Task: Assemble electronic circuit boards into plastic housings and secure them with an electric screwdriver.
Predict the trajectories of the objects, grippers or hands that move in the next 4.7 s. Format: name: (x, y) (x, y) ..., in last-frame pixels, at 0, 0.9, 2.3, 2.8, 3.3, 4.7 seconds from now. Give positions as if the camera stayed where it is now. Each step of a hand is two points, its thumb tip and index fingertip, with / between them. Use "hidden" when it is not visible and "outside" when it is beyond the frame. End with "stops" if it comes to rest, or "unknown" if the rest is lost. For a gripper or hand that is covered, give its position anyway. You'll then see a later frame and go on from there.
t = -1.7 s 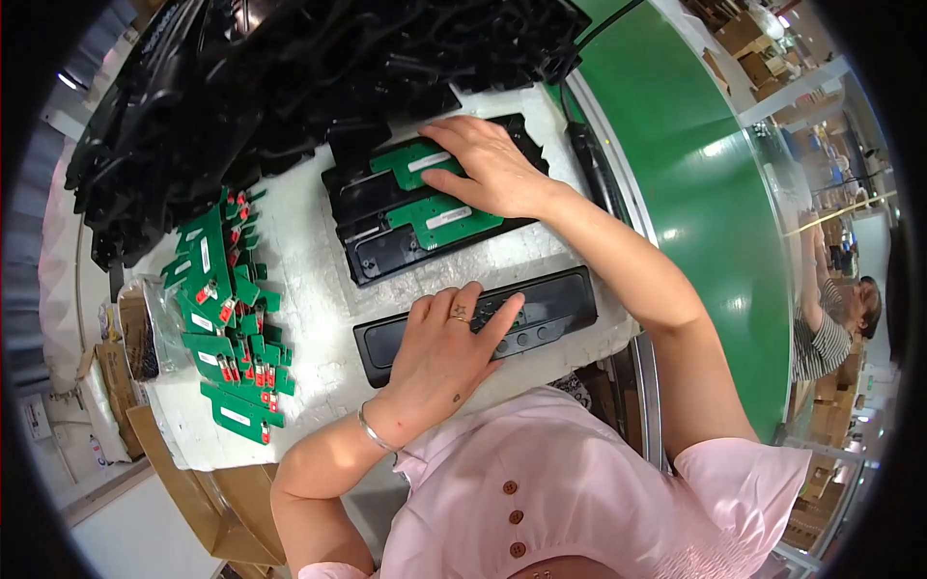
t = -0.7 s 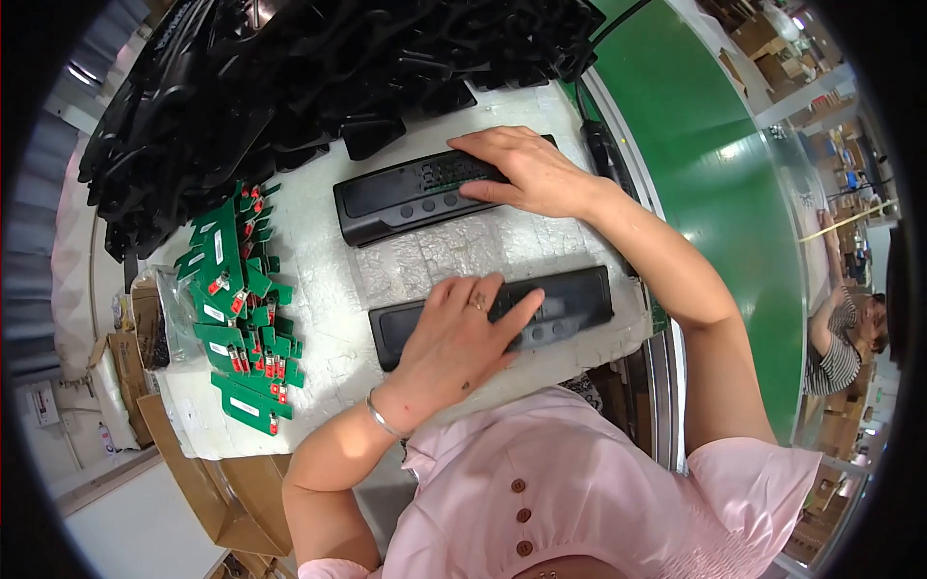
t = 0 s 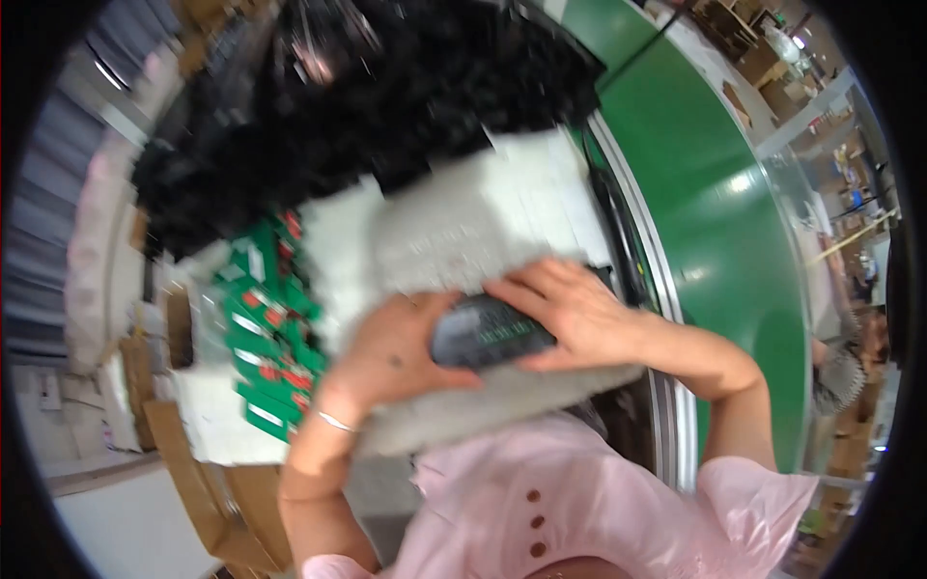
black housing with circuit board: (492, 330) (773, 310) (789, 405) stops
black housing with circuit board: (490, 324) (771, 307) (789, 403) stops
assembled black plastic housing: (492, 342) (770, 313) (786, 407) stops
black plastic housing: hidden hidden hidden (187, 94) (492, 313) (510, 374)
black plastic housing: hidden (212, 67) hidden (187, 72) (499, 294) (477, 287)
left hand: (461, 379)/(459, 289) (196, 124)/(186, 107) unknown
right hand: (529, 357)/(500, 276) (780, 306)/(769, 304) (729, 257)/(751, 240) (738, 239)/(750, 206) (543, 312)/(528, 294) (535, 273)/(530, 251)

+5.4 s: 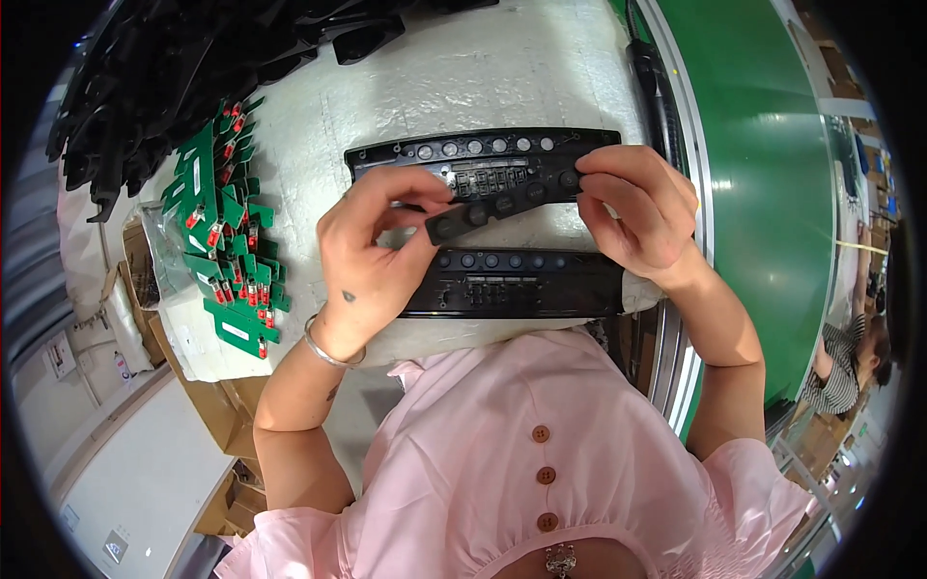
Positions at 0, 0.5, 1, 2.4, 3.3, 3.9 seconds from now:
black plastic housing: (482, 168) (482, 168) (482, 168) (497, 205) (500, 199) (482, 234)
black rubber button strip: (504, 204) (472, 166) (494, 146) (489, 203) stops
left hand: (437, 221)/(439, 185) (409, 170)/(414, 152) (426, 159)/(426, 146) (447, 314)/(435, 217) (483, 268)/(484, 176) (453, 237)/(452, 167)
right hand: (590, 186)/(590, 178) (547, 175)/(541, 159) (546, 151)/(547, 134) (583, 228)/(578, 179) (697, 508)/outside unknown

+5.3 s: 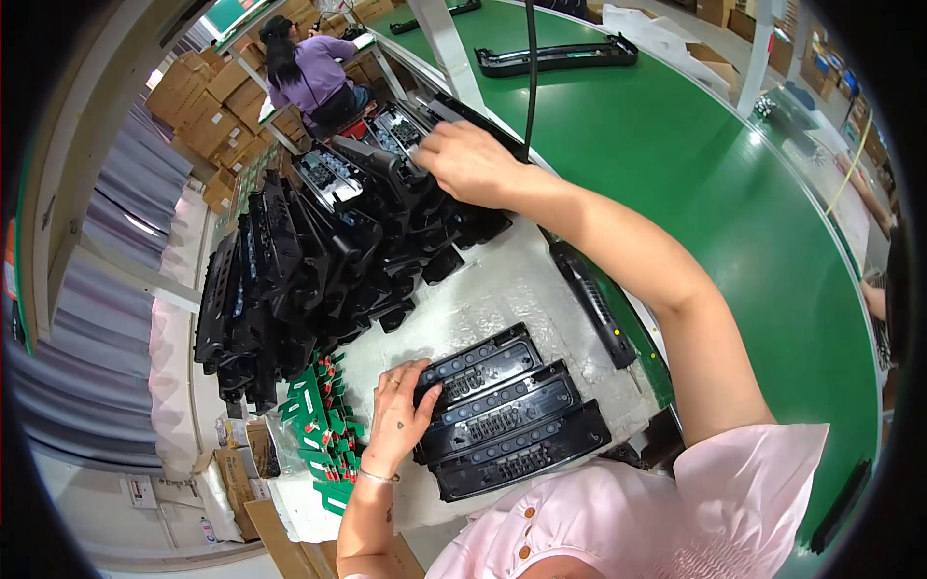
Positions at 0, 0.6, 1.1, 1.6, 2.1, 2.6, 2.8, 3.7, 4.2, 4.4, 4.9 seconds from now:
black plastic housing: (521, 455) (521, 455) (521, 455) (521, 455) (521, 455) (521, 455) (521, 455) (513, 468) (474, 502) stops
black plastic housing: (475, 368) (435, 404) (435, 404) (435, 404) (435, 404) (452, 396) (457, 400) (474, 387) (482, 381) stops
black plastic housing: (406, 142) (410, 157) (516, 360) (436, 322) (454, 347) (466, 335) (453, 344) (461, 335) stops
green circuit board: hidden hidden hidden hidden hidden hidden hidden hidden (295, 429) (304, 411) (332, 507)
left hand: (434, 390)/(425, 362) (422, 354)/(410, 312) (447, 389)/(453, 368) (374, 341)/(364, 327) (414, 394)/(384, 360) (411, 394)/(394, 360) (390, 392)/(372, 366) (438, 465)/(406, 426) (413, 505)/(391, 492) (407, 512)/(392, 502) (329, 495)/(347, 455)
right hand: (440, 170)/(423, 155) (435, 173)/(429, 158) (532, 397)/(502, 370) (477, 282)/(466, 270) (508, 328)/(489, 305) (458, 421)/(442, 413) (491, 330)/(472, 322) (631, 331)/(597, 312) (370, 445)/(338, 429) (340, 414)/(307, 405) (395, 493)/(351, 494)

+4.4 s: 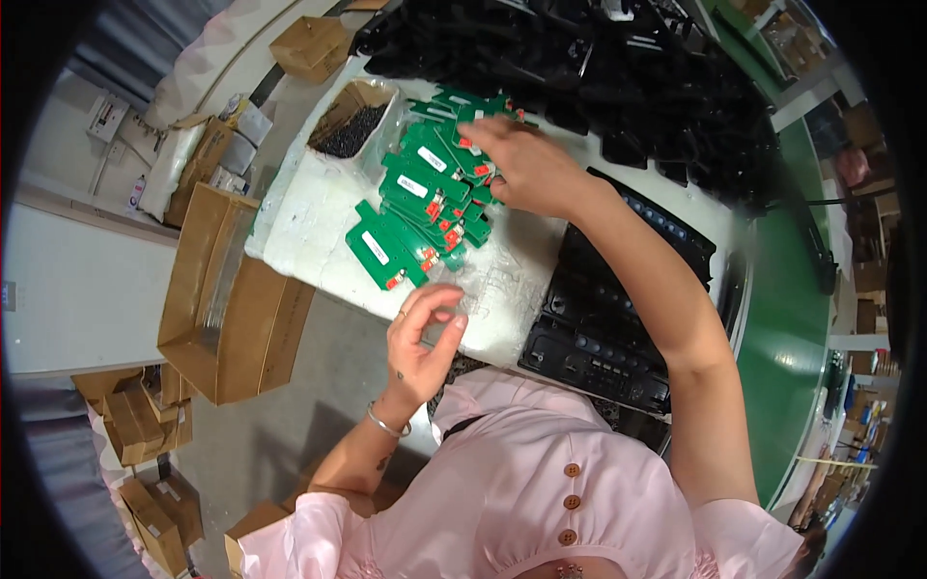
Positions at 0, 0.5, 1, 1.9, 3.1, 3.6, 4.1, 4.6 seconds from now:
green circuit board: hidden hidden hidden (424, 132) (684, 238) (684, 240) (660, 237) (643, 224)
green circuit board: hidden hidden hidden (425, 310) (612, 214) (610, 190) (558, 172) (568, 175)
green circuit board: hidden hidden (499, 366) (421, 313) hidden (605, 196) (557, 188) (568, 193)
green circuit board: (481, 123) (456, 249) (488, 384) (422, 320) hidden (608, 201) (561, 192) (572, 195)
left hand: (464, 320)/(460, 296) (436, 229)/(502, 208) (509, 380)/(526, 340) (386, 283)/(435, 256) (603, 200)/(620, 193) (592, 152)/(630, 155) (555, 152)/(576, 157) unknown
right hand: (497, 164)/(475, 122) (523, 294)/(492, 254) (423, 203)/(426, 166) (422, 184)/(435, 160) (680, 289)/(689, 270) (679, 279)/(695, 262) (679, 272)/(683, 242) (663, 253)/(668, 227)

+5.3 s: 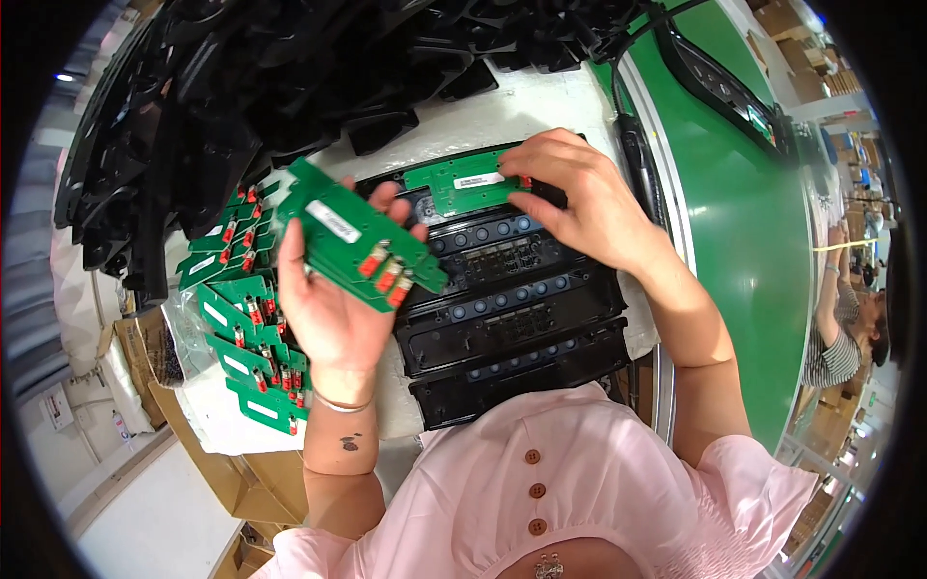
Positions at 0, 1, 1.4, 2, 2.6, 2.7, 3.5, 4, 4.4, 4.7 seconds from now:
green circuit board: (340, 224) (510, 211) (493, 225) (487, 227) (477, 228) (480, 223) (535, 236) (486, 250) stops
green circuit board: (359, 246) (366, 244) (358, 240) (365, 231) (355, 228) (355, 221) (353, 213) (339, 219) stops
green circuit board: (352, 263) (357, 256) (350, 250) hidden hidden hidden (351, 240) stops
left hand: (291, 224)/(353, 179) (324, 223)/(364, 191) (313, 229)/(356, 189) (309, 209)/(353, 184) (298, 203)/(344, 184) (297, 203)/(344, 183) (286, 198)/(343, 166) (292, 198)/(330, 185) (290, 197)/(334, 181) (293, 198)/(340, 181)
right hand: (519, 200)/(511, 174) (535, 254)/(537, 205) (526, 268)/(525, 224) (514, 270)/(515, 229) (506, 270)/(508, 229) (508, 268)/(509, 227) (574, 268)/(568, 227) (533, 273)/(518, 237) (550, 257)/(540, 232) (537, 263)/(524, 240)

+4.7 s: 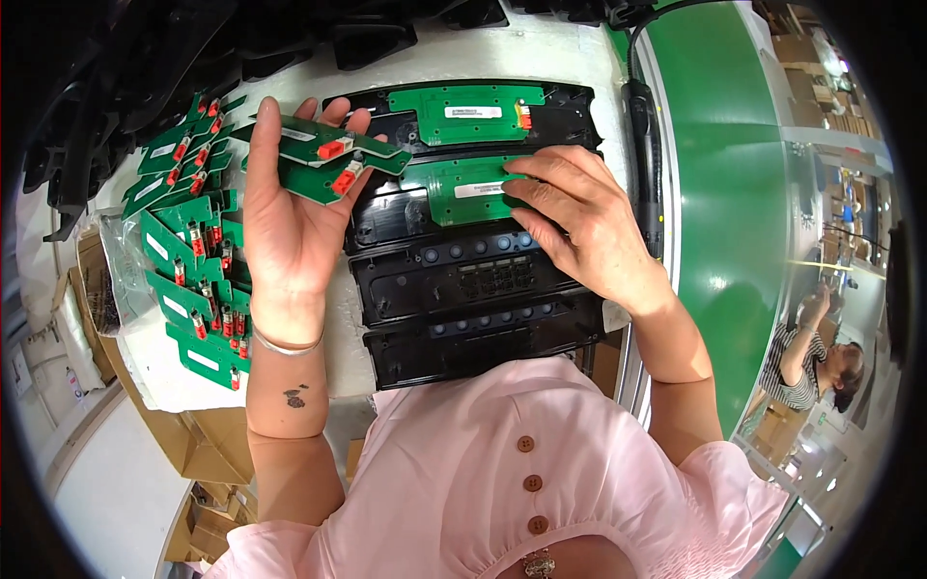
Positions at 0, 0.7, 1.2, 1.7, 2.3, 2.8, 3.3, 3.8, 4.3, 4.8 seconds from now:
green circuit board: (316, 142) (334, 144) (332, 136) (413, 154) (494, 270) (486, 261) (485, 266) (488, 273) (491, 282) (491, 282)
green circuit board: (314, 174) (330, 179) (327, 170) (385, 190) (368, 164) (366, 160) (391, 167) (498, 284) (487, 338) (487, 324)
left hand: (259, 112)/(315, 100) (280, 111)/(338, 98) (283, 105)/(333, 98) (414, 162)/(421, 108) (314, 103)/(375, 89) (311, 116)/(381, 92) (343, 119)/(414, 95) (402, 286)/(389, 217) (426, 354)/(414, 347) (449, 361)/(446, 343)
right hand: (526, 216)/(516, 188) (515, 221)/(486, 196) (539, 205)/(535, 177) (455, 220)/(470, 170) (547, 300)/(534, 271) (549, 285)/(541, 258) (548, 277)/(548, 245) (546, 328)/(558, 284) (537, 353)/(534, 325) (551, 340)/(544, 319)

